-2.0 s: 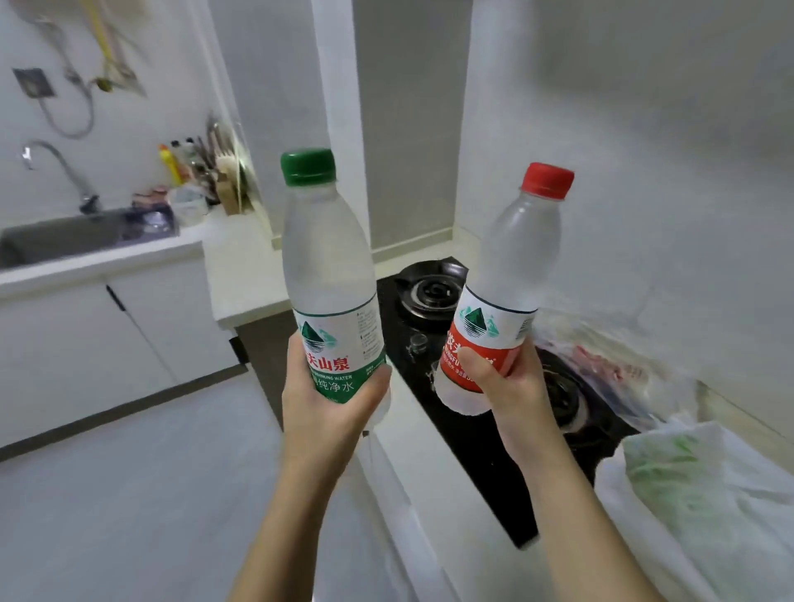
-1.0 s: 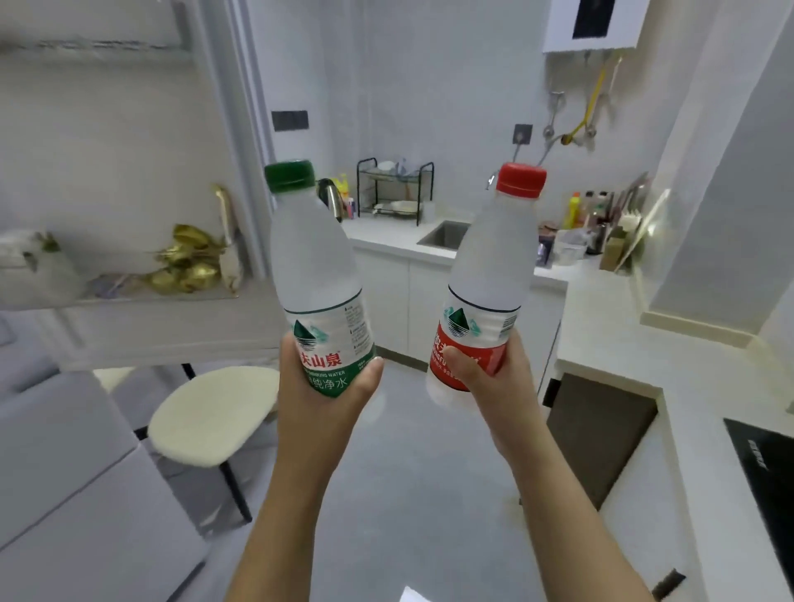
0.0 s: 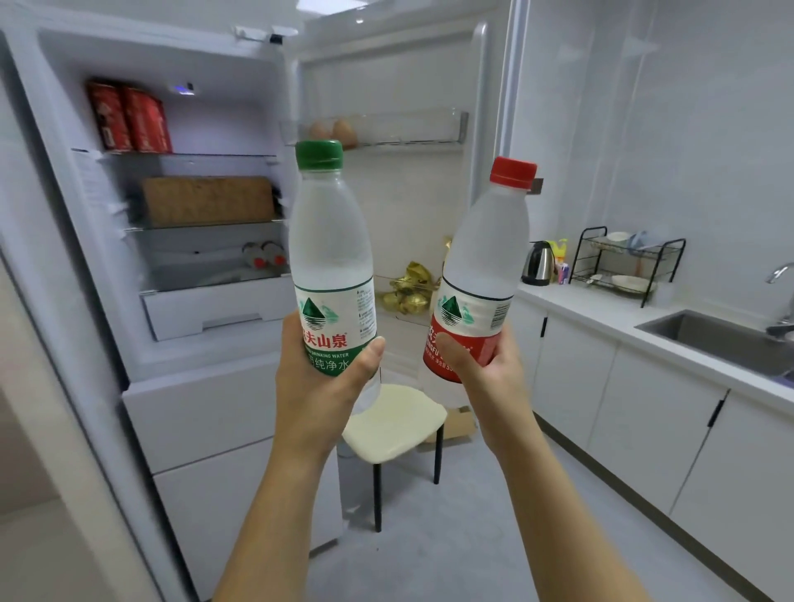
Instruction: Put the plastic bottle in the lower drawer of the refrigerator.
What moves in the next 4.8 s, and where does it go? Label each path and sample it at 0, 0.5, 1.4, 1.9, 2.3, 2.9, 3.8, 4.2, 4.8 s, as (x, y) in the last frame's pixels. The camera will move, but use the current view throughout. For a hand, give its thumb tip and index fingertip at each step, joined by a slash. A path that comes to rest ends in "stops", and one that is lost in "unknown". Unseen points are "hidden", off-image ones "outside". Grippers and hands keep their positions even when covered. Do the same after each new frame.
green-capped water bottle: (334, 276) (333, 291) (233, 249) (197, 246) (206, 242) (221, 271) (203, 303) (201, 296) (195, 293)
red-capped water bottle: (478, 283) (466, 288) (311, 249) (270, 245) (265, 243) (263, 265) (248, 296) (241, 289) (234, 280)
left hand: (385, 343)/(336, 303) (390, 349)/(338, 317) (262, 282)/(235, 267) (225, 276)/(199, 265) (232, 269)/(208, 256) (241, 294)/(221, 279) (218, 324)/(204, 309) (204, 299)/(191, 299) (200, 268)/(199, 276)
right hand: (434, 344)/(457, 299) (432, 351)/(448, 308) (289, 288)/(307, 263) (250, 280)/(267, 259) (246, 274)/(261, 255) (249, 289)/(264, 273) (234, 317)/(250, 303) (239, 290)/(254, 281) (230, 266)/(241, 267)

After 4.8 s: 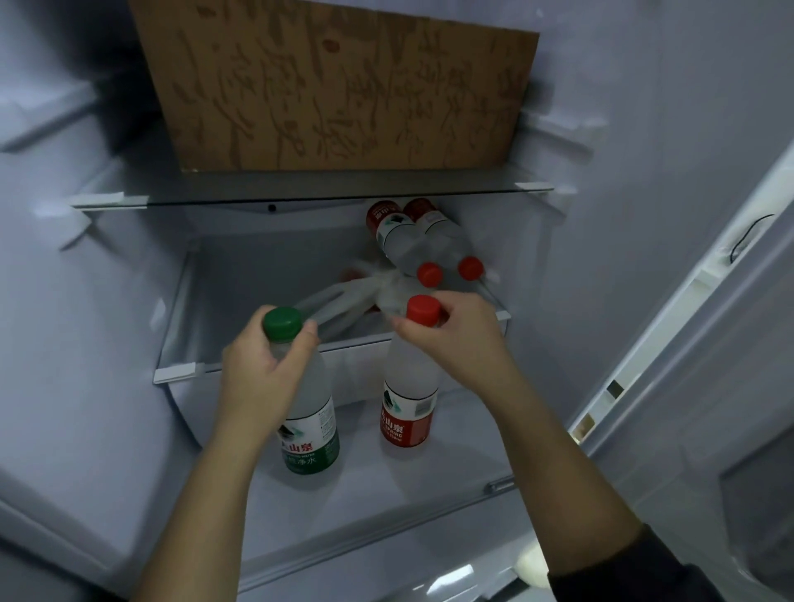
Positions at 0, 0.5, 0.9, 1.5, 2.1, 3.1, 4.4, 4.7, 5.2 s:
green-capped water bottle: (301, 400) (287, 403) (287, 402) (286, 404) (314, 404) (360, 304) (322, 253) stops
red-capped water bottle: (412, 375) (441, 289) (381, 278) (361, 244) stops
left hand: (314, 321)/(306, 338) (298, 326)/(293, 341) (298, 327)/(294, 341) (301, 328)/(295, 342) (356, 375)/(315, 338) (383, 336)/(375, 275) (358, 298)/(334, 232) (349, 291)/(327, 229) (376, 338)/(328, 276)
right hand: (391, 317)/(432, 335) (500, 256)/(502, 256) (384, 316)/(399, 290) (364, 274)/(383, 253) (305, 309)/(317, 314) (441, 289)/(444, 292) (407, 301)/(412, 313) (408, 300)/(412, 315) (423, 350)/(429, 322)

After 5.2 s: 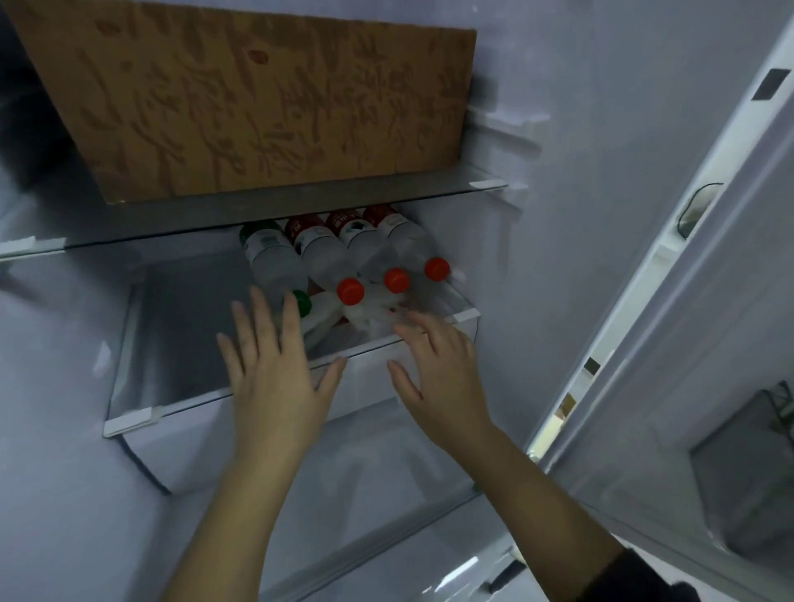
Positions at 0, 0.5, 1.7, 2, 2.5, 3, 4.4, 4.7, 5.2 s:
left hand: (344, 352)/(287, 294) (439, 446)/(388, 379) unknown
right hand: (394, 359)/(398, 328) (459, 445)/(472, 384) unknown

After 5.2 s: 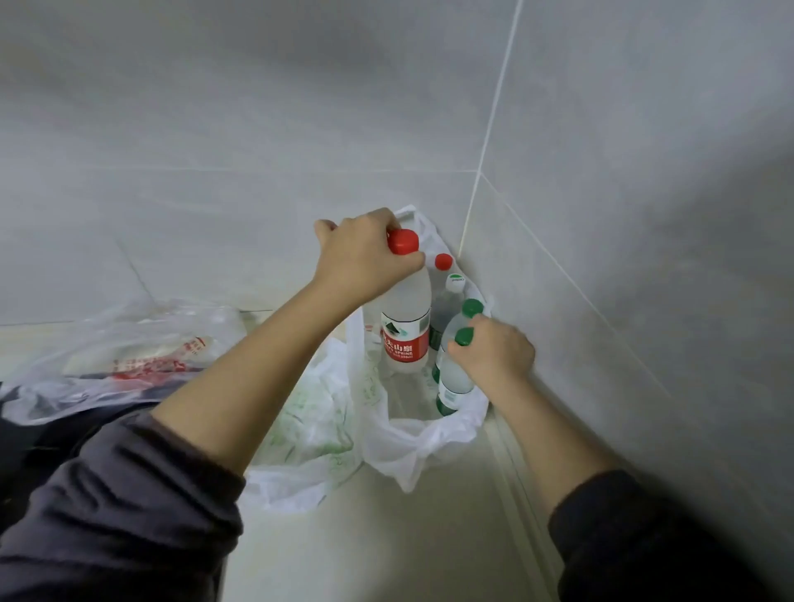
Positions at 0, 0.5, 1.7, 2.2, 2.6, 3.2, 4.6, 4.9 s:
red-capped water bottle: (404, 304) (266, 446) outside (232, 581) (244, 560) (237, 527) hidden hidden
green-capped water bottle: (457, 372) (387, 371) (318, 550) (324, 526) (336, 512) (325, 475) hidden hidden
left hand: (418, 244)/(398, 240) (300, 336)/(275, 325) (256, 533)/(231, 523) (284, 598)/(194, 537) (302, 572)/(245, 532) (295, 549)/(257, 527) outside unknown
right hand: (456, 336)/(474, 333) (383, 279)/(405, 287) (313, 488)/(333, 472) (329, 564)/(348, 497) (318, 560)/(340, 500) (310, 532)/(329, 486) (184, 358)/(207, 268) outside

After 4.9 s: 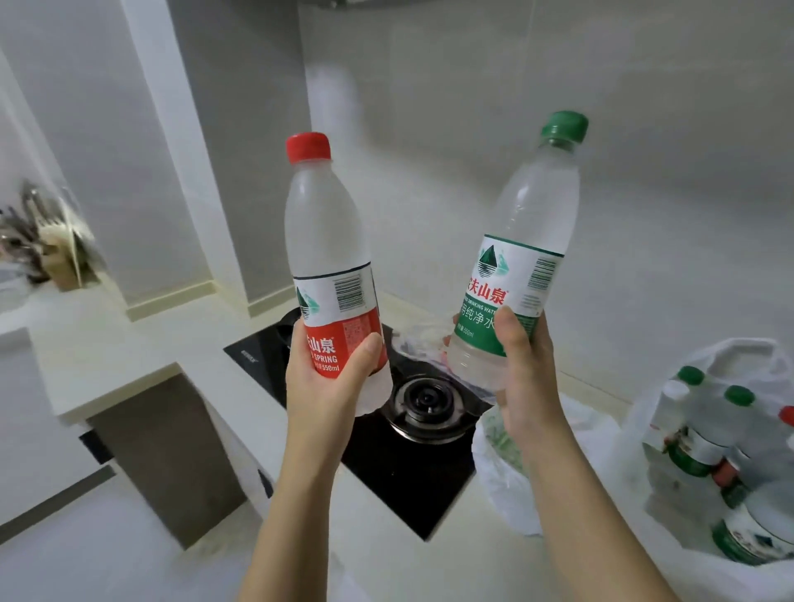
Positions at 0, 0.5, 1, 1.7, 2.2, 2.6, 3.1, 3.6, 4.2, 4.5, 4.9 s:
red-capped water bottle: (335, 276) outside outside hidden hidden hidden hidden hidden hidden hidden hidden
green-capped water bottle: (517, 254) (220, 277) outside hidden hidden hidden hidden hidden hidden hidden hidden
left hand: (380, 340)/(347, 301) outside outside unknown
right hand: (486, 307)/(487, 287) (179, 342)/(219, 302) outside unknown

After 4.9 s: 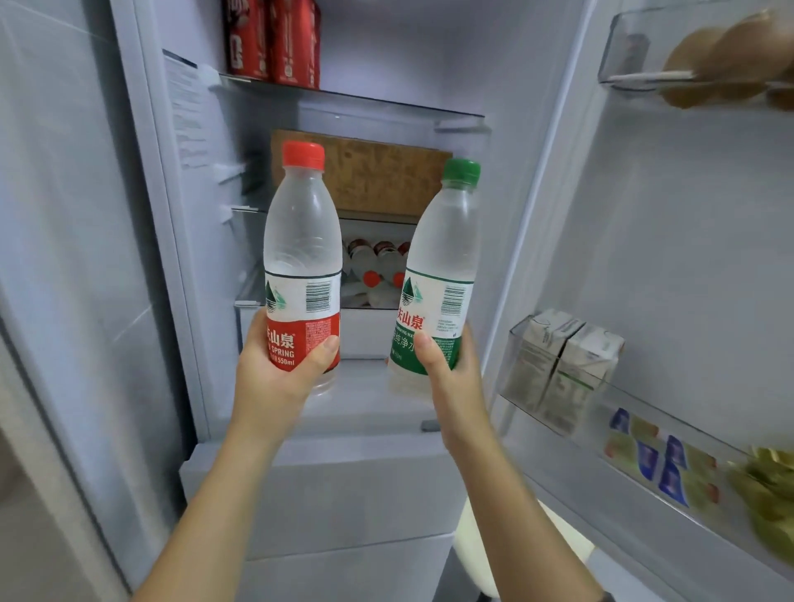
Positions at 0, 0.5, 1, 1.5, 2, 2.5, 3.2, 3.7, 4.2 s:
red-capped water bottle: (303, 269) (324, 283) (314, 312) (315, 332) (301, 334) (303, 319) (269, 323) stops
green-capped water bottle: (438, 279) (410, 275) (374, 299) (369, 320) (362, 320) (355, 313) (352, 304) (334, 246) (302, 255)
left hand: (336, 343)/(306, 304) (350, 332)/(317, 305) (333, 354)/(306, 325) (328, 370)/(304, 341) (320, 373)/(297, 345) (311, 279)/(289, 263) (275, 272)/(273, 273) stops
right hand: (412, 337)/(429, 303) (383, 325)/(400, 300) (356, 348)/(375, 325) (349, 366)/(372, 346) (345, 367)/(369, 342) (357, 286)/(371, 279) (367, 282)/(384, 294) (369, 240)/(372, 244) (299, 275)/(310, 267)

